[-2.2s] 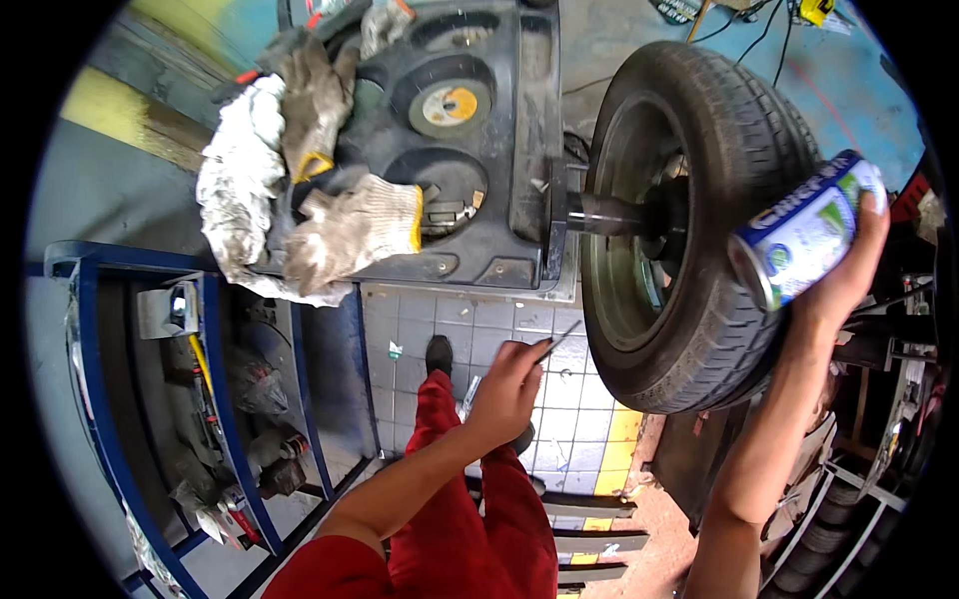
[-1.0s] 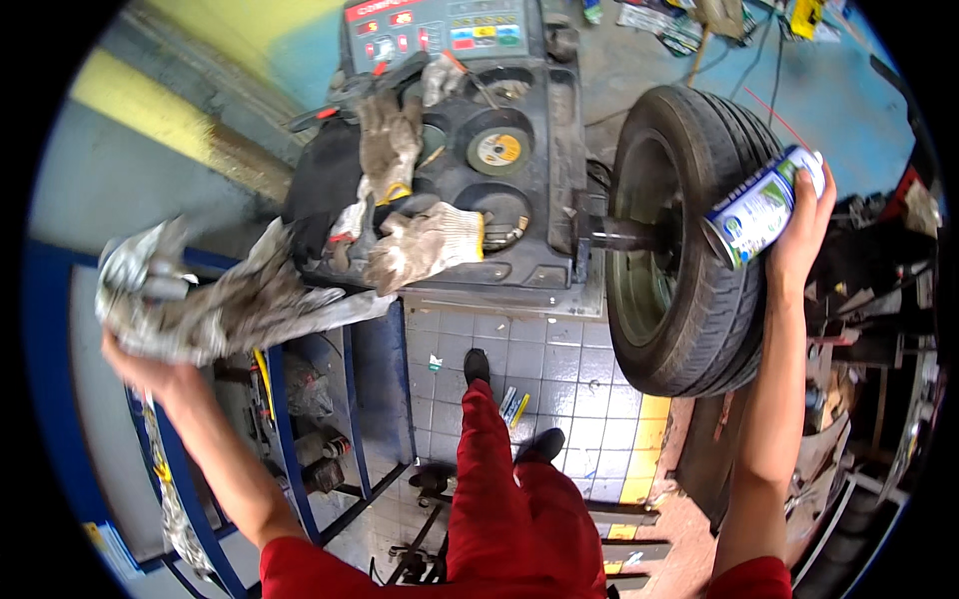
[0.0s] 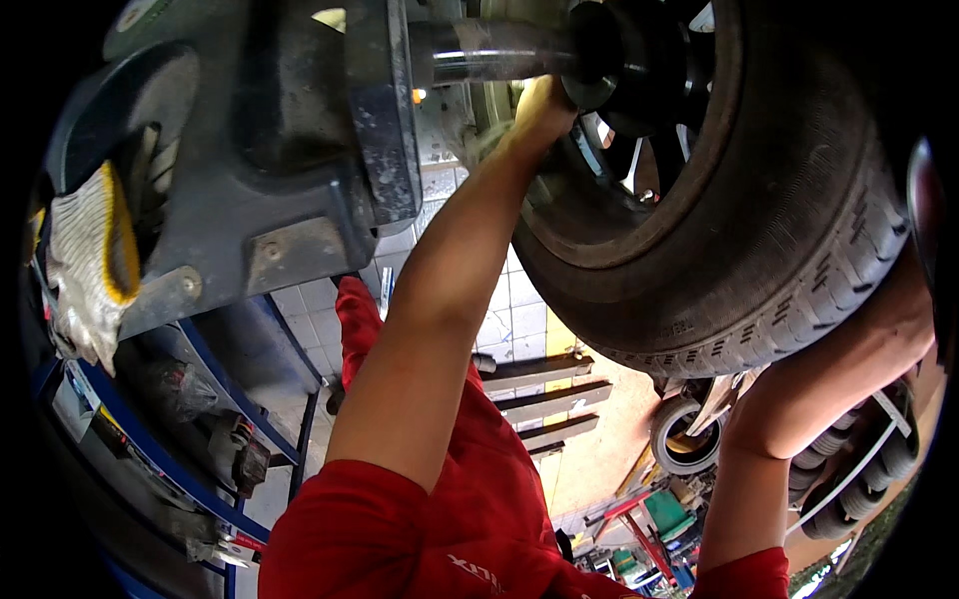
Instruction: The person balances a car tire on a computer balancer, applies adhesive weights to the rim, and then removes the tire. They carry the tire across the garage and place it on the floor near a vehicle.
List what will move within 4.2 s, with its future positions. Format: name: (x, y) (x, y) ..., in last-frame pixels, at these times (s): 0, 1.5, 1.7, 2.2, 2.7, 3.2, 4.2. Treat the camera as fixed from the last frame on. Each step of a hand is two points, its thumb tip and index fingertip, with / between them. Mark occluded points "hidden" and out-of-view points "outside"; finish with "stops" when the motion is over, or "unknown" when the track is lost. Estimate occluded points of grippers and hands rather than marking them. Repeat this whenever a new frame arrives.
blue and white aerosol spray can: (929, 210) hidden hidden hidden hidden (862, 77) hidden
dirty white rag: (487, 138) (469, 108) (470, 112) (481, 118) (477, 113) (286, 472) hidden
left hand: (585, 88)/(580, 74) (551, 78)/(553, 62) (581, 108)/(580, 91) (578, 107)/(581, 102) (549, 95)/(546, 79) (131, 494)/(145, 477) (72, 277)/(54, 239)

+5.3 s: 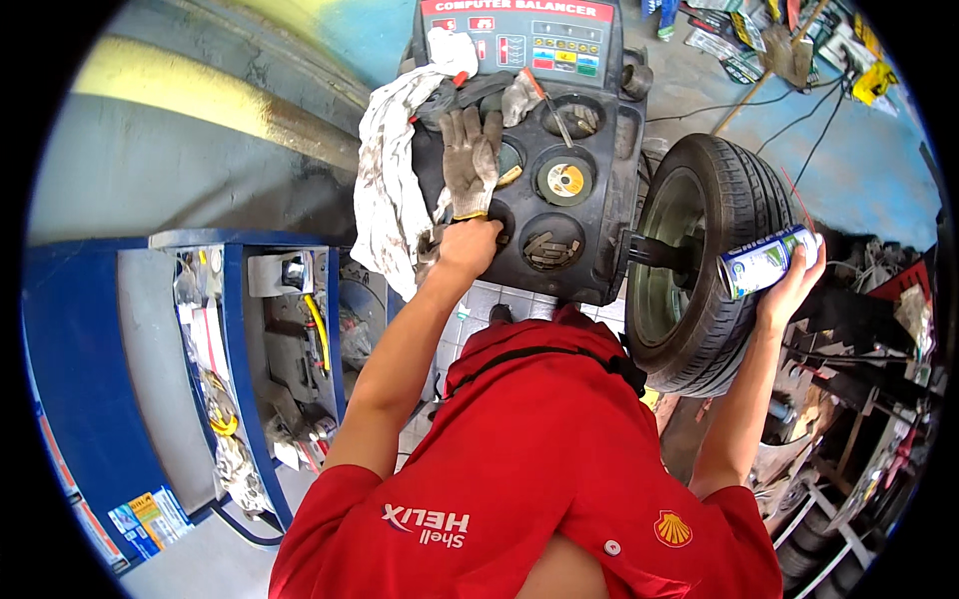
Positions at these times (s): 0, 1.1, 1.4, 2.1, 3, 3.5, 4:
strip of silver adhesive wheel weights: hidden hidden hidden hidden (501, 199) (511, 215) (511, 222)
left hand: (492, 242)/(494, 231) (495, 231)/(499, 222) (502, 238)/(505, 224) (500, 166)/(500, 150) (494, 211)/(491, 188) (499, 239)/(493, 210) (499, 246)/(495, 217)

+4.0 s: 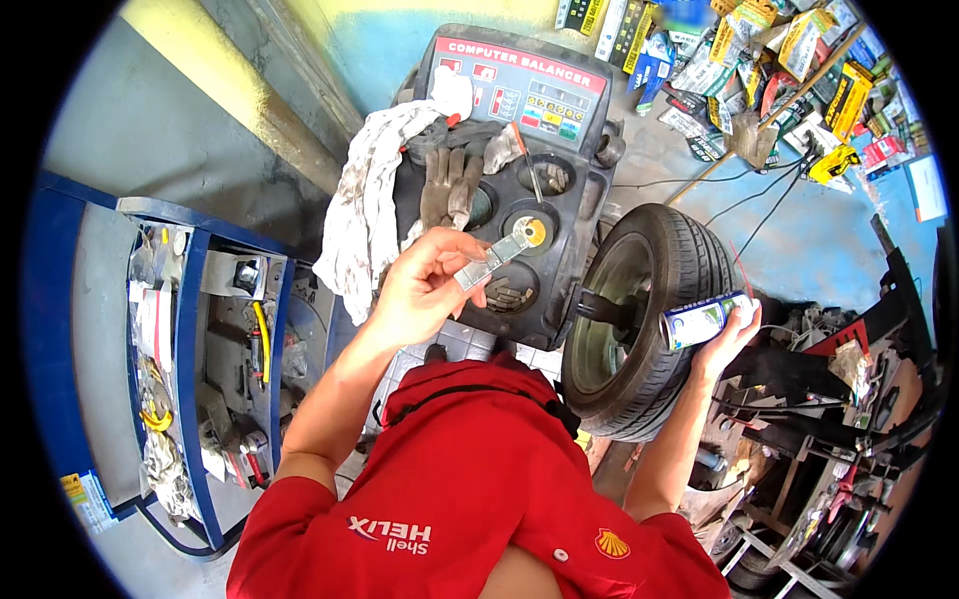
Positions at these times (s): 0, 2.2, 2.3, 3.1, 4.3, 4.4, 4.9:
blue and white aerosol spray can: (704, 320) (708, 319) (709, 319) (705, 274) (530, 168) stops
strip of silver adhesive wheel weights: (491, 259) (476, 295) (475, 295) hidden hidden hidden hidden
small gray adhesive wheel weight: hidden hidden hidden hidden (462, 253) (468, 262) (449, 309)
left hand: (477, 278)/(478, 252) (476, 295)/(480, 281) (475, 294)/(478, 281) (459, 274)/(452, 266) (456, 259)/(462, 254) (461, 274)/(463, 267) (438, 323)/(438, 298)
right hand: (741, 309)/(754, 301) (741, 307)/(755, 298) (741, 307)/(755, 298) (731, 259)/(766, 257) (498, 258)/(503, 250) (480, 283)/(484, 271) (451, 329)/(456, 314)

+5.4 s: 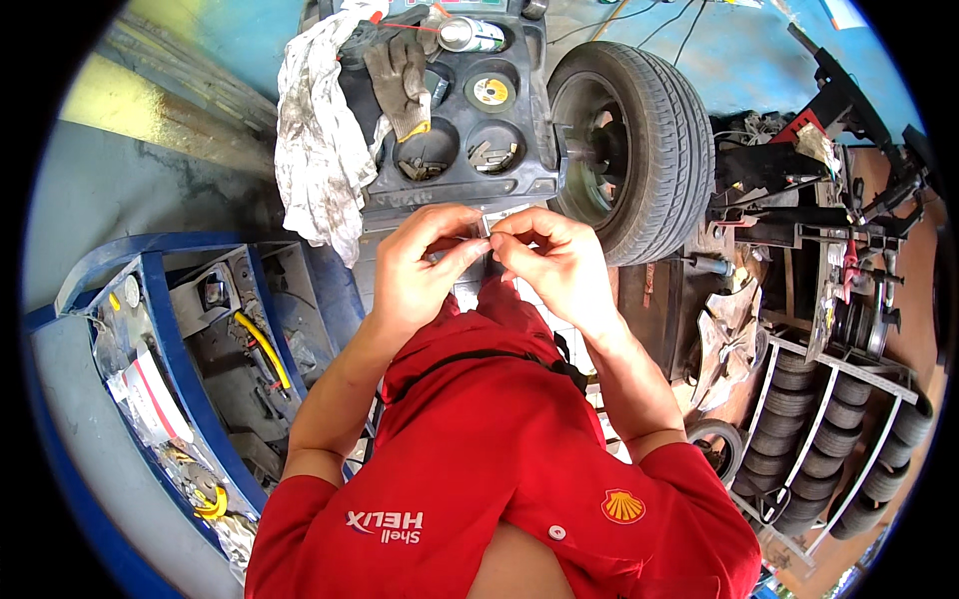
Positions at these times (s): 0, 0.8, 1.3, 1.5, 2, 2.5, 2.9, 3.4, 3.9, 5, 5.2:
small gray adhesive wheel weight: (485, 226) (580, 280) (598, 330) (572, 328) (564, 204) hidden hidden hidden hidden hidden hidden
left hand: (479, 246)/(472, 216) (571, 292)/(575, 261) (594, 335)/(601, 318) (563, 328)/(573, 309) (457, 330)/(458, 323) (459, 351)/(457, 346) (507, 350)/(503, 344) (515, 356)/(513, 351) stops
right hand: (499, 245)/(494, 234) (593, 313)/(586, 307) (616, 323)/(594, 328) (591, 327)/(567, 323) (567, 207)/(568, 198) (587, 183)/(589, 177) (601, 172)/(602, 165) (607, 168)/(607, 160) (618, 164)/(617, 157) (616, 159)/(614, 166) (618, 160)/(616, 168)

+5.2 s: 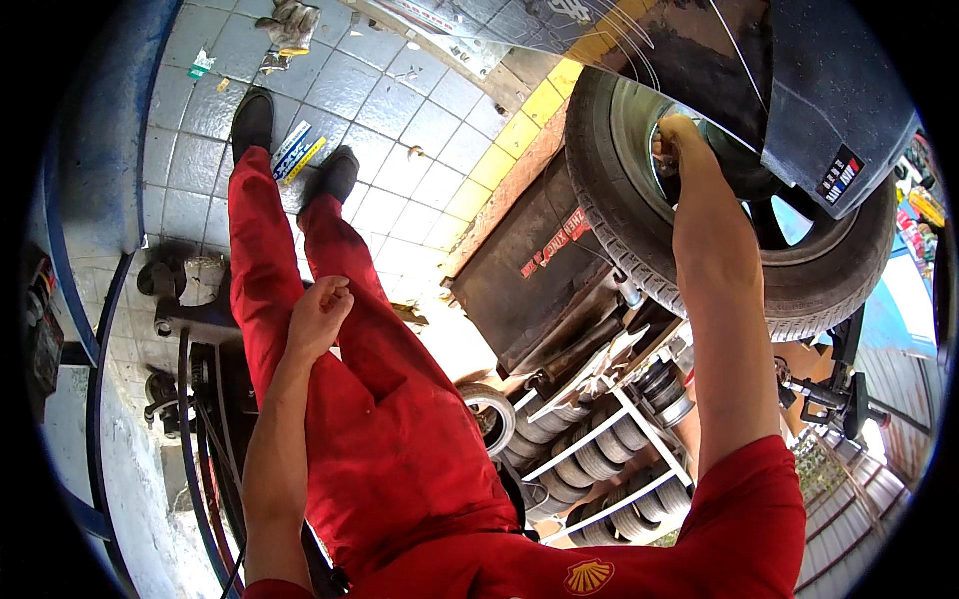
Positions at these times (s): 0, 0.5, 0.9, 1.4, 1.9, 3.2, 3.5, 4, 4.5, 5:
left hand: (348, 297)/(344, 283) (346, 295)/(342, 280) (345, 285)/(340, 268) (335, 292)/(331, 280) (310, 264)/(307, 246) unknown
right hand: (659, 126)/(651, 130) (655, 134)/(652, 139) (640, 113)/(633, 116) (640, 108)/(634, 106) (588, 143)/(591, 125) unknown

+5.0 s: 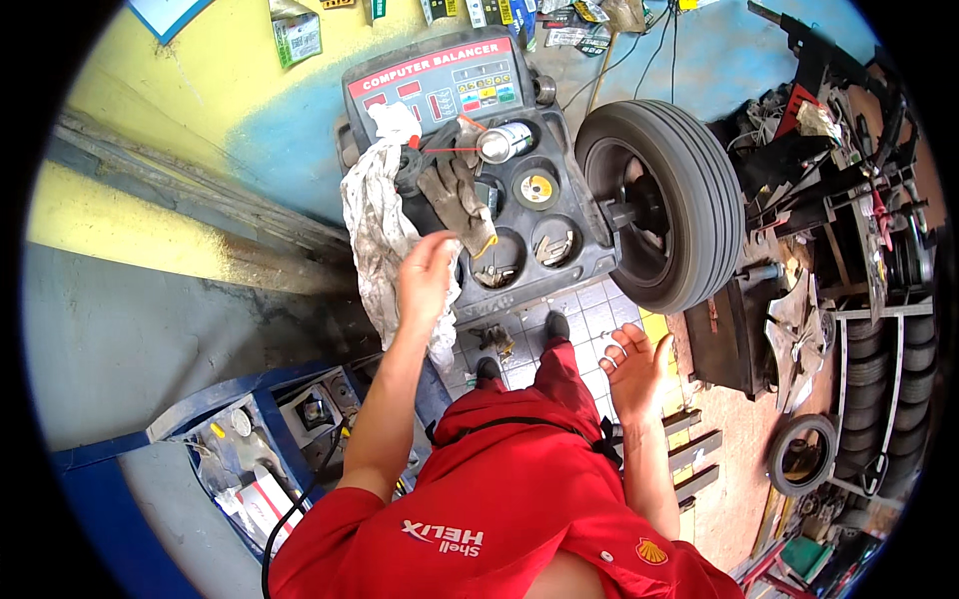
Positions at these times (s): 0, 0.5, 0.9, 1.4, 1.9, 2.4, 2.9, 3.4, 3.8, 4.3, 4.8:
dirty white rag: (378, 232) (378, 232) (378, 232) (378, 232) (378, 232) (378, 232) (378, 232) (385, 258) (393, 258) (397, 268) (394, 268)
left hand: (450, 247)/(452, 235) (455, 237)/(447, 220) (395, 204)/(399, 194) (443, 216)/(451, 199) (602, 433)/(609, 432) (594, 418)/(596, 412) (430, 182)/(419, 177) (397, 130)/(378, 121) (342, 153)/(330, 167) (392, 240)/(385, 230) (394, 237)/(378, 239)
right hand: (672, 334)/(627, 327) (705, 370)/(656, 350) (721, 392)/(676, 373) (735, 404)/(697, 392) (726, 379)/(683, 375) (701, 368)/(651, 374) (709, 379)/(664, 373) (674, 450)/(649, 443) (644, 468)/(619, 465) (663, 430)/(637, 430) (663, 425)/(637, 424)

